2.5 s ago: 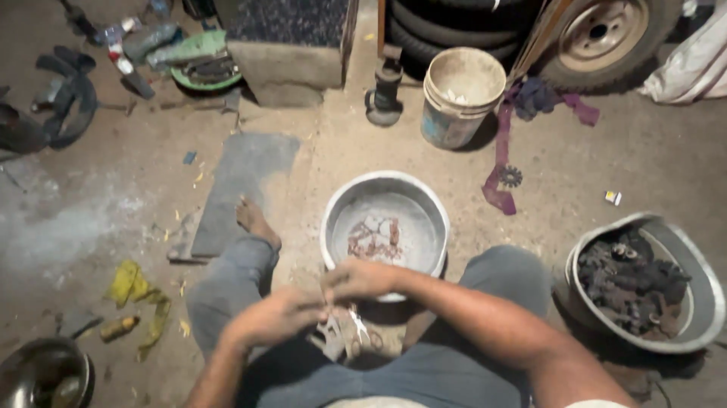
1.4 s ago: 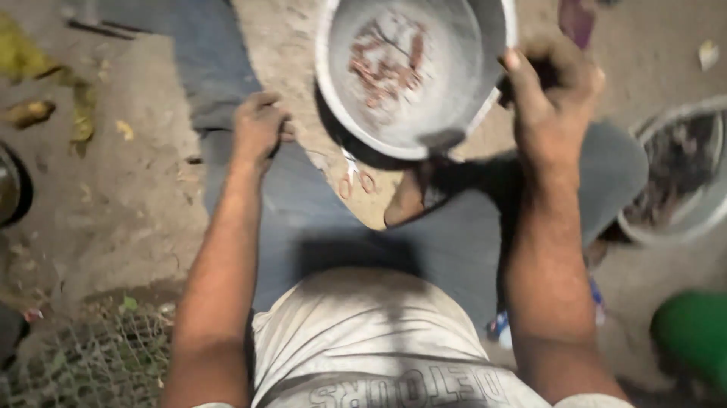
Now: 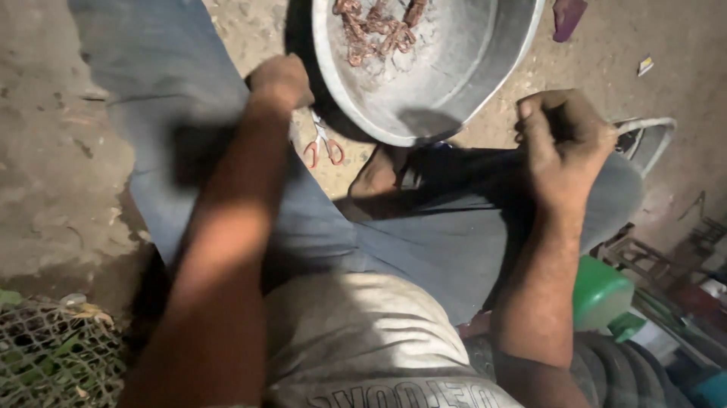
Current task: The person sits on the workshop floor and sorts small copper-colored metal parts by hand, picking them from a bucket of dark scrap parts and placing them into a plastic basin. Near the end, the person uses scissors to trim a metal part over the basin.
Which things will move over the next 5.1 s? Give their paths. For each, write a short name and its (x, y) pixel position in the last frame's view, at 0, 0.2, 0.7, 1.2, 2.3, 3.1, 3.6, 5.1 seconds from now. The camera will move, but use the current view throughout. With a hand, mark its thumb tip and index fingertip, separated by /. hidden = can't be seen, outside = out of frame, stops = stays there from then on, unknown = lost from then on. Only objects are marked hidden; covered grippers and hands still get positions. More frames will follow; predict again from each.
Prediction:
small metal motor part with copper windings: hidden hidden hidden (241, 12) (374, 114) (401, 119) (422, 124) (422, 132)
left hand: (305, 93)/(297, 77) (343, 94)/(330, 81) (303, 78)/(282, 69) (261, 12)/(235, 13) (362, 128)/(357, 78) (376, 103)/(382, 72) (391, 134)/(413, 111) (397, 152)/(397, 117)
right hand: (528, 102)/(531, 111) (514, 121)/(518, 128) (515, 120)/(517, 122) (458, 129)/(467, 116) (415, 129)/(428, 108) (434, 138)/(468, 84) (433, 148)/(453, 112) (425, 151)/(430, 119)

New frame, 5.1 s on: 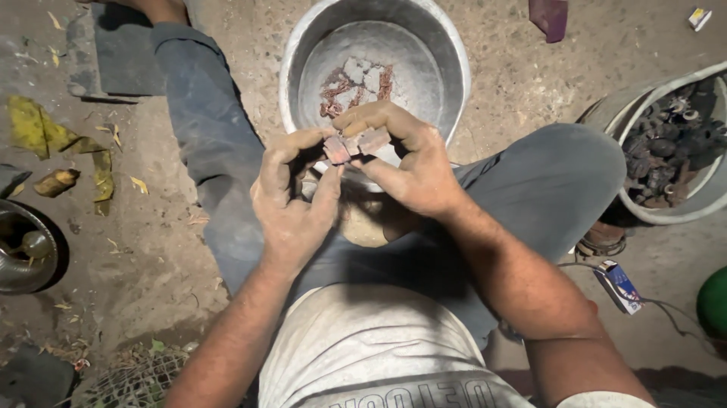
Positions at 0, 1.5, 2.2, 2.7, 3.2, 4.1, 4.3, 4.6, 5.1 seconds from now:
small metal motor part with copper windings: (352, 146) (276, 165) (248, 153) (225, 183) (247, 180) (279, 192) (284, 175) (301, 176) (300, 146)
orange-handled scissors: hidden hidden (424, 206) (385, 189) (353, 216) (388, 207) (397, 164) (409, 153) (410, 150)
left hand: (337, 166)/(314, 139) (263, 157)/(271, 151) (218, 142)/(239, 130) (137, 150)/(235, 124) (163, 152)/(272, 128) (207, 147)/(320, 136) (248, 131)/(317, 117) (296, 150)/(310, 121) (310, 162)/(300, 118)
right hand: (363, 160)/(352, 135) (330, 208)/(334, 202) (419, 216)/(416, 183) (360, 190)/(351, 165) (322, 228)/(305, 205) (346, 218)/(351, 199) (363, 168)/(353, 153) (368, 160)/(357, 147) (375, 152)/(376, 138)

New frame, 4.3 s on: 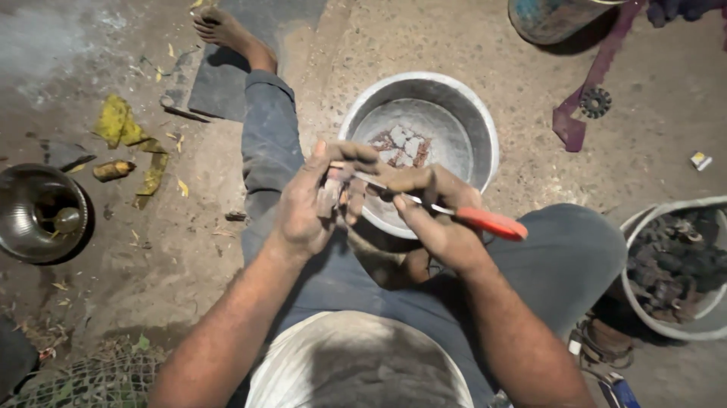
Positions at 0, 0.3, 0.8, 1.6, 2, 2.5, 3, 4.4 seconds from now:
small metal motor part with copper windings: (333, 190) (346, 195) (350, 173) (341, 179) (339, 181) (336, 184) (342, 182) (335, 195)
orange-handled scissors: (429, 205) (440, 199) (441, 197) (414, 222) (415, 226) (409, 234) (401, 238) (425, 198)
left hand: (318, 146)/(372, 152) (351, 171)/(365, 154) (355, 187)/(356, 151) (353, 186)/(356, 158) (352, 190)/(355, 164) (353, 188)/(356, 162) (353, 190)/(357, 169) (315, 157)/(335, 167)
right hand: (401, 199)/(396, 185) (406, 194)/(400, 182) (413, 189)/(417, 178) (399, 219)/(385, 204) (391, 219)/(378, 199) (376, 227)/(371, 207) (346, 243)/(360, 205) (395, 200)/(387, 190)

